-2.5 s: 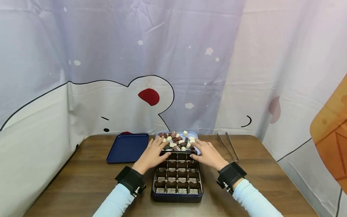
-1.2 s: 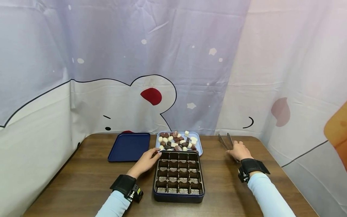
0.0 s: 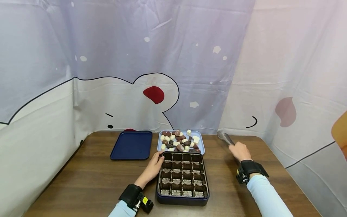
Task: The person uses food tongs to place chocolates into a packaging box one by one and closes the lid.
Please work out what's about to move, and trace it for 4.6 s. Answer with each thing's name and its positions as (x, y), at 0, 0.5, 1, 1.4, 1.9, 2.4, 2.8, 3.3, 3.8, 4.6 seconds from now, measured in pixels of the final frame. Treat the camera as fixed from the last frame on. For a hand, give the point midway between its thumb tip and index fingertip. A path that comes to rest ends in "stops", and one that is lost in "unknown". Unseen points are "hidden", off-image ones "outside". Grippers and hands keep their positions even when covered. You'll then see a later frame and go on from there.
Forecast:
metal food tongs: (230, 142) (213, 139) (209, 142) (208, 143) (205, 139) (186, 147) (182, 153) (185, 147) (206, 139) (206, 146)
white rectangular chocolate: (196, 141) (196, 141) (196, 141) (196, 141) (190, 135) (171, 148) (167, 156) (168, 161) stops
right hand: (235, 149) (216, 141) (213, 146) (212, 146) (211, 144) (192, 150) (183, 153) (190, 149) (210, 143) (210, 149)

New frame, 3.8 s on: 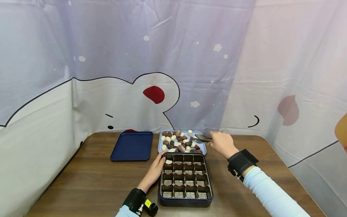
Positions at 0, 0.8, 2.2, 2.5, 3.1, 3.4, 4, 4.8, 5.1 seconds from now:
metal food tongs: (207, 139) (207, 146) (190, 154) (191, 154) (203, 142) (206, 144) (205, 147) (208, 139) (209, 140)
dark brown chocolate: (197, 147) (198, 147) (177, 156) (179, 163) stops
white oval chocolate: hidden hidden (193, 145) (193, 145) (193, 145) (193, 145) (193, 144) (195, 135) (194, 137)
right hand: (212, 143) (211, 149) (194, 158) (196, 157) (206, 147) (211, 149) (209, 150) (213, 144) (216, 147)

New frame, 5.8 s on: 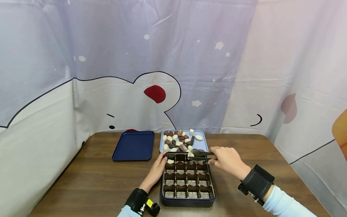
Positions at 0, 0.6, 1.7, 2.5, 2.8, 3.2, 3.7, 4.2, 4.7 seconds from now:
metal food tongs: (207, 156) (206, 147) (210, 139) (213, 141) (216, 147) (216, 154) (215, 155) (212, 148) (196, 147)
white oval chocolate: (199, 137) (199, 137) (199, 138) (202, 139) (202, 145) (201, 154) (200, 162) stops
right hand: (213, 162) (213, 153) (213, 142) (218, 147) (223, 153) (224, 160) (223, 160) (217, 154) (203, 150)

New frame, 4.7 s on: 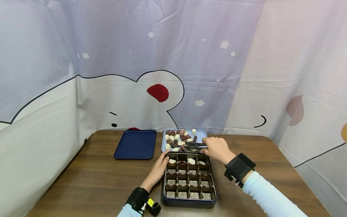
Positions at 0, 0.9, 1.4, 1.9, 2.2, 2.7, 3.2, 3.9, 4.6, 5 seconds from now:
metal food tongs: (198, 148) (197, 148) (195, 144) (188, 158) (186, 164) (187, 164) (206, 145) (210, 150) (209, 149) (207, 148)
brown oval chocolate: (185, 148) (185, 148) (183, 143) (174, 158) (172, 165) (171, 171) stops
right hand: (205, 151) (201, 150) (200, 149) (196, 162) (193, 167) (194, 167) (212, 151) (216, 155) (213, 153) (214, 152)

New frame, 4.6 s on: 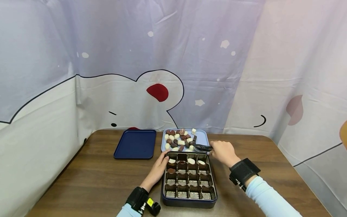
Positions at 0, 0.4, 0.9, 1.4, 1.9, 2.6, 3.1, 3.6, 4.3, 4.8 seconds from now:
metal food tongs: (209, 148) (207, 147) (205, 147) (199, 159) (197, 165) (204, 145) (206, 143) (205, 142) (206, 142) (206, 146)
dark oval chocolate: (198, 148) (197, 146) (192, 145) (185, 158) (182, 171) stops
right hand: (213, 153) (214, 152) (211, 153) (205, 164) (204, 169) (210, 151) (211, 146) (210, 144) (210, 145) (213, 151)

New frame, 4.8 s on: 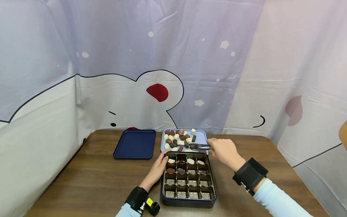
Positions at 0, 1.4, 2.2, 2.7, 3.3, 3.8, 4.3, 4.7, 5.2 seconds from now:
metal food tongs: (205, 146) (203, 150) (199, 146) (196, 145) (197, 145) (199, 143) (203, 143) (205, 145) (205, 147)
dark chocolate piece: (192, 146) (192, 172) stops
right hand: (212, 151) (211, 157) (205, 150) (203, 147) (205, 148) (205, 147) (209, 146) (211, 149) (211, 149)

